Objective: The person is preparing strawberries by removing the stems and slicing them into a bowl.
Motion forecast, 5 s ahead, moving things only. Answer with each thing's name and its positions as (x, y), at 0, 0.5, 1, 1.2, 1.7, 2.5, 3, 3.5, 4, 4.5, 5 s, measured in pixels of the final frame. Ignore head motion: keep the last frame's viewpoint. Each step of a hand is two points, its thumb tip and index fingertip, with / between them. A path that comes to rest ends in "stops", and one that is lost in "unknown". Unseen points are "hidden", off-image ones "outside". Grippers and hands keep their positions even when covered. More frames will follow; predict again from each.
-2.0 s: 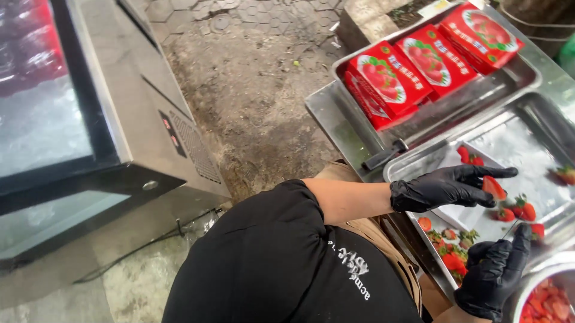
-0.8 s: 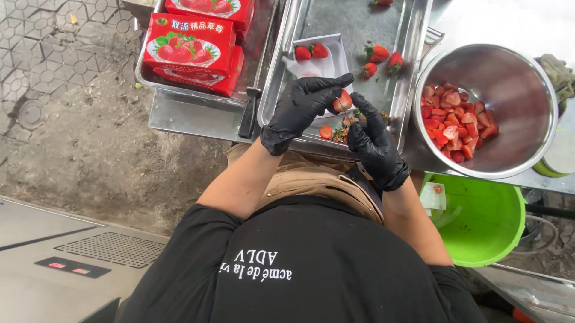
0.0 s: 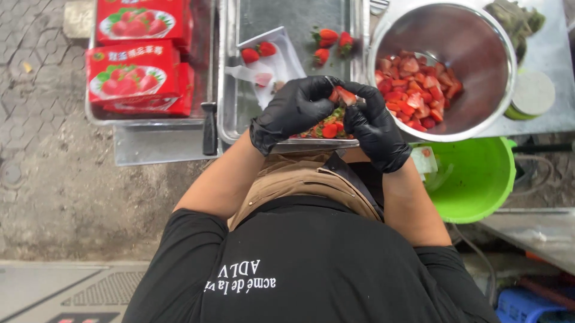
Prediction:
yellow-handled knife: (358, 106) (475, 116) (416, 104) (412, 108) (410, 111) (346, 105) (347, 105) (346, 105) (346, 106) (354, 107) (389, 97)
translucent plastic liner: (247, 74) (247, 74) (261, 88) (261, 92) (253, 78) (228, 34) stops
strawberry: (262, 80) (264, 79) (265, 78) (265, 78) (254, 48) (330, 80) (332, 90) (316, 84) (333, 87) (342, 93) (336, 82)
left hand: (335, 103)/(343, 89) (370, 52)/(367, 47) (260, 68)/(257, 65) (265, 78)/(257, 71) (256, 58)/(253, 40) (326, 94)/(330, 65) (332, 105)/(332, 79) (308, 95)/(318, 71) (329, 98)/(332, 71) (335, 101)/(339, 81) (327, 87)/(346, 75)
right hand: (350, 110)/(349, 87) (485, 92)/(478, 75) (423, 95)/(422, 67) (414, 102)/(415, 72) (412, 105)/(411, 79) (348, 117)/(350, 81) (345, 103)/(344, 88) (359, 106)/(354, 99) (347, 114)/(345, 83) (347, 102)/(347, 80) (405, 83)/(389, 100)

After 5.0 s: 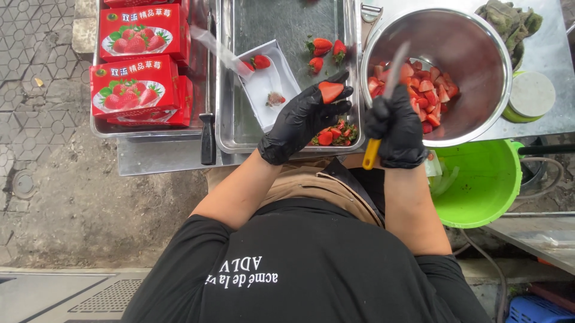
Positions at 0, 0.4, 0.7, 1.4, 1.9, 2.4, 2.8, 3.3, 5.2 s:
yellow-handled knife: (385, 103) (376, 130) (351, 113) (363, 108) (439, 107) (471, 118) (427, 110) (404, 115) hidden
white cardboard tray: (270, 84) (270, 84) (270, 84) (270, 84) (270, 84) (270, 84) (270, 84) (270, 84) (248, 76)
translucent plastic liner: (220, 51) (220, 51) (220, 51) (220, 51) (220, 51) (194, 51) (198, 62) (202, 76) hidden
strawberry: (330, 91) (330, 90) (339, 98) (359, 93) (412, 68) hidden hidden hidden hidden
moldy strawberry: (275, 99) (275, 99) (275, 99) (275, 99) (275, 99) (275, 99) (275, 99) (275, 99) (240, 91)
left hand: (321, 95)/(341, 82) (319, 89)/(336, 68) (328, 99)/(343, 78) (352, 96)/(360, 83) (412, 74)/(423, 60) (249, 62)/(259, 36) (259, 65)/(261, 56) (273, 64)/(271, 46) (224, 87)/(230, 75)
right hand: (400, 89)/(386, 106) (396, 103)/(386, 87) (354, 119)/(350, 85) (359, 105)/(364, 83) (458, 89)/(451, 75) (479, 102)/(504, 77) (434, 94)/(448, 68) (405, 103)/(413, 74) (289, 36)/(302, 43)

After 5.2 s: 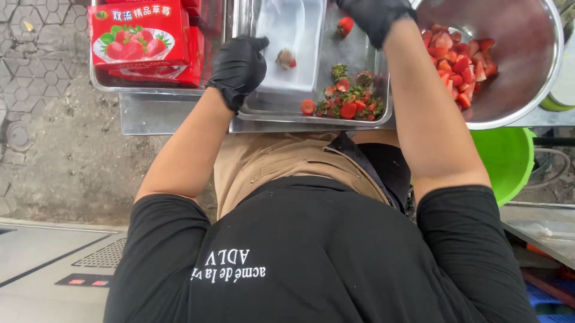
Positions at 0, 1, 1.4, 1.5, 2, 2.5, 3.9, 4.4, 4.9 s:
yellow-handled knife: hidden (463, 239) (453, 222) (460, 215) (470, 203) (451, 198) (377, 138) (367, 150) (375, 128)
white cardboard tray: (289, 43) (484, 211) (458, 174) stops
translucent plastic liner: hidden (533, 186) (535, 176) (537, 151) (441, 200) (445, 178) (455, 191) stops
strawberry: (288, 22) (288, 22) (288, 22) hidden hidden hidden (361, 105) (348, 115) (354, 113)
moldy strawberry: (287, 59) (494, 210) hidden hidden hidden hidden hidden hidden hidden
left hand: (257, 52)/(265, 40) (509, 203)/(519, 197) (548, 164)/(550, 153) (544, 143)/(552, 136) (418, 189)/(433, 186) (359, 120)/(365, 109) (362, 120)/(374, 87) (351, 136)/(356, 106) (353, 133)/(359, 104)
right hand: (340, 1)/(351, 11) (492, 220)/(478, 221) (465, 204)/(457, 202) (481, 199)/(473, 196) (455, 191)/(457, 190) (484, 176)/(477, 176) (379, 151)/(391, 114) (369, 160)/(379, 125) (374, 131)/(378, 116)

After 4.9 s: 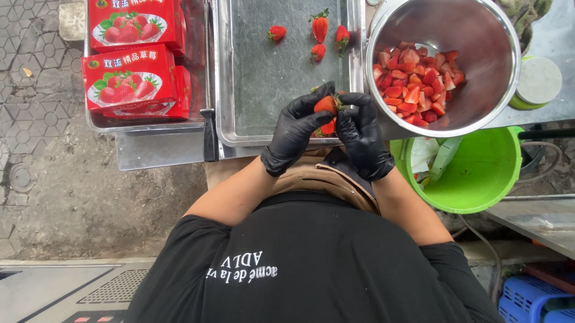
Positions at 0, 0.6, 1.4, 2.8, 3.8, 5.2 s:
yellow-handled knife: (343, 112) (354, 110) (348, 94) (405, 117) (320, 118) (294, 112)
strawberry: (327, 105) (321, 92) (340, 96) (302, 89) (276, 71) (221, 89)
left hand: (324, 119)/(325, 93) (325, 102)/(328, 69) (328, 99)/(334, 81) (300, 92)/(302, 76) (275, 86)/(276, 45) (234, 106)/(198, 67)
right hand: (342, 115)/(344, 102) (357, 108)/(355, 87) (355, 99)/(354, 83) (399, 98)/(407, 73) (319, 101)/(306, 72) (282, 94)/(272, 52)

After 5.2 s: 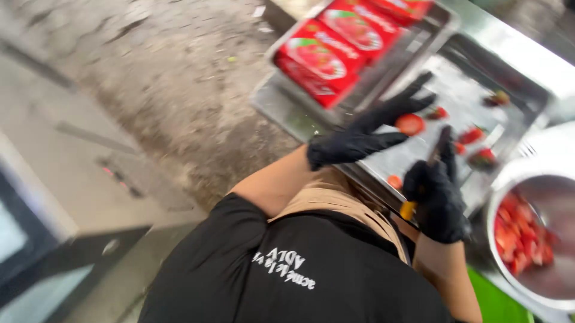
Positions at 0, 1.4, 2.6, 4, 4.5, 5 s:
yellow-handled knife: (422, 179) (535, 263) (470, 187) (454, 205) (460, 203) (478, 192)
strawberry: (410, 125) (534, 217) hidden hidden hidden hidden
strawberry: (438, 113) (438, 113) (471, 165) (461, 158) (455, 184) (466, 172)
left hand: (406, 141)/(422, 102) (521, 226)/(558, 210) (465, 170)/(484, 148) (452, 159)/(473, 147) (454, 191)/(487, 149) (457, 181)/(478, 161)
right hand: (433, 163)/(447, 132) (569, 265)/(549, 256) (472, 194)/(495, 173) (467, 204)/(463, 190) (453, 193)/(463, 181) (454, 184)/(486, 174)

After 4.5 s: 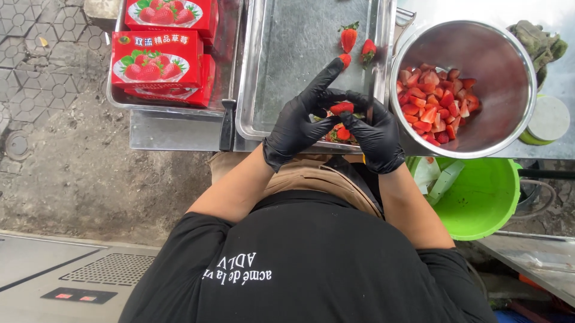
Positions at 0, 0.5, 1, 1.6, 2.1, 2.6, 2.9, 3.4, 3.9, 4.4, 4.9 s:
yellow-handled knife: (361, 118) (354, 109) (336, 116) (369, 127) (392, 135) (354, 144) (338, 136) (356, 123) (447, 139) (458, 134) (372, 119)
strawberry: (341, 109) (336, 95) (321, 98) (336, 108) (335, 115) (338, 106) (325, 108) (350, 105) (433, 87) hidden hidden
left hand: (340, 120)/(334, 63) (334, 111)/(340, 77) (324, 114)/(330, 69) (335, 120)/(343, 88) (335, 126)/(345, 98) (338, 127)/(341, 82) (331, 130)/(331, 85) (353, 125)/(354, 86) (436, 95)/(448, 79) (347, 60)/(338, 53) (329, 65)/(340, 52)
right hand: (348, 115)/(351, 96) (334, 115)/(347, 89) (338, 123)/(336, 92) (341, 119)/(339, 97) (411, 97)/(394, 101) (360, 138)/(352, 106) (340, 141)/(335, 107) (349, 119)/(357, 100) (463, 109)/(468, 96) (466, 122)/(471, 100) (375, 123)/(378, 94)

